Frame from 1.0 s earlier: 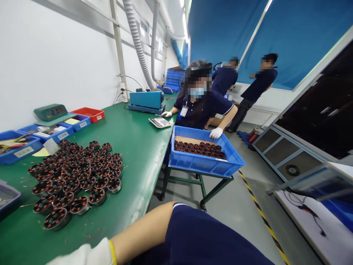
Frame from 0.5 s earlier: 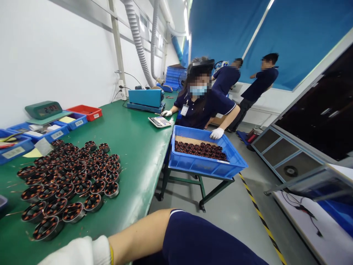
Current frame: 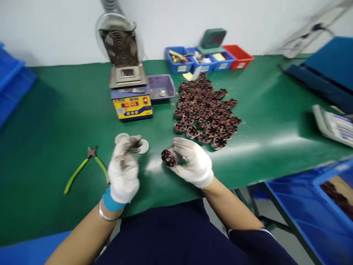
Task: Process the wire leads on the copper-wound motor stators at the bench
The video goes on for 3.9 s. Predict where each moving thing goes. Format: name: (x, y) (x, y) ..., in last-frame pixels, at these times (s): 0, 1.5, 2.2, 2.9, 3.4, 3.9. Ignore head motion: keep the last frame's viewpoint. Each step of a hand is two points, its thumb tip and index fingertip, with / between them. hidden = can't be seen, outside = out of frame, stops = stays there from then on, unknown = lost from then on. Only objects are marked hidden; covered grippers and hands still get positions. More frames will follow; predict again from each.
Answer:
copper-wound motor stator: (170, 157) (161, 143) (150, 138) (138, 77) (128, 49) (125, 46)
left hand: (122, 159)/(132, 143) (181, 191)/(170, 192) (177, 184)/(172, 180) (174, 178)/(172, 173) (171, 176)/(168, 172) (169, 173)/(167, 169)
right hand: (171, 161)/(172, 148) (163, 151)/(157, 135) (152, 144)/(143, 130) (135, 80)/(133, 79) (131, 57)/(127, 52) (116, 50)/(127, 49)

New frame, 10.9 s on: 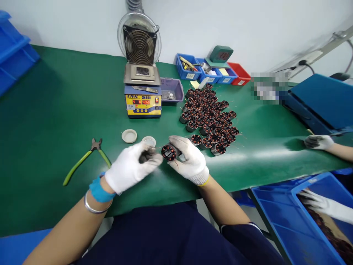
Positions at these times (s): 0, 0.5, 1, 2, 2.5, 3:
copper-wound motor stator: (170, 152) (163, 157) (163, 138) (159, 134) (153, 92) (148, 50)
left hand: (153, 153)/(152, 154) (130, 139)/(130, 145) (176, 185)/(167, 183) (173, 182)/(168, 178) (171, 173)/(169, 164) (171, 173)/(168, 166)
right hand: (171, 158)/(169, 139) (163, 162)/(159, 146) (162, 146)/(156, 132) (155, 134)/(152, 130) unknown

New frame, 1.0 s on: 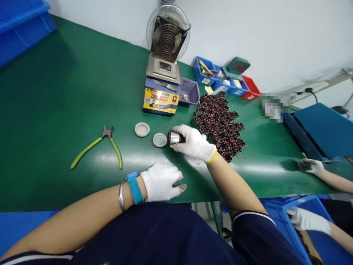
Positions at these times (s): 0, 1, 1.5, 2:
copper-wound motor stator: (175, 138) (173, 133) (175, 90) (177, 46)
left hand: (183, 186)/(174, 182) (182, 183)/(174, 178) (181, 173)/(178, 164) (182, 174)/(178, 166)
right hand: (173, 145)/(170, 130) (170, 132)/(165, 128) unknown

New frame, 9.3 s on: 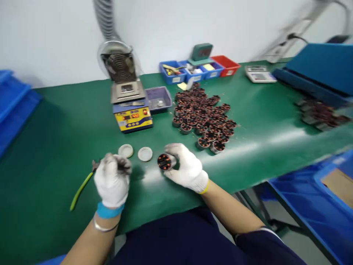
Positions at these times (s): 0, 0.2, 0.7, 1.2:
copper-wound motor stator: (166, 162) (167, 159) (155, 154) (153, 148)
left hand: (108, 157)/(112, 165) (109, 152)/(120, 157) (180, 200)/(171, 196) (177, 194)/(171, 189)
right hand: (168, 167)/(165, 150) (169, 168)/(166, 149) (158, 160)/(151, 147) (154, 153)/(148, 140)

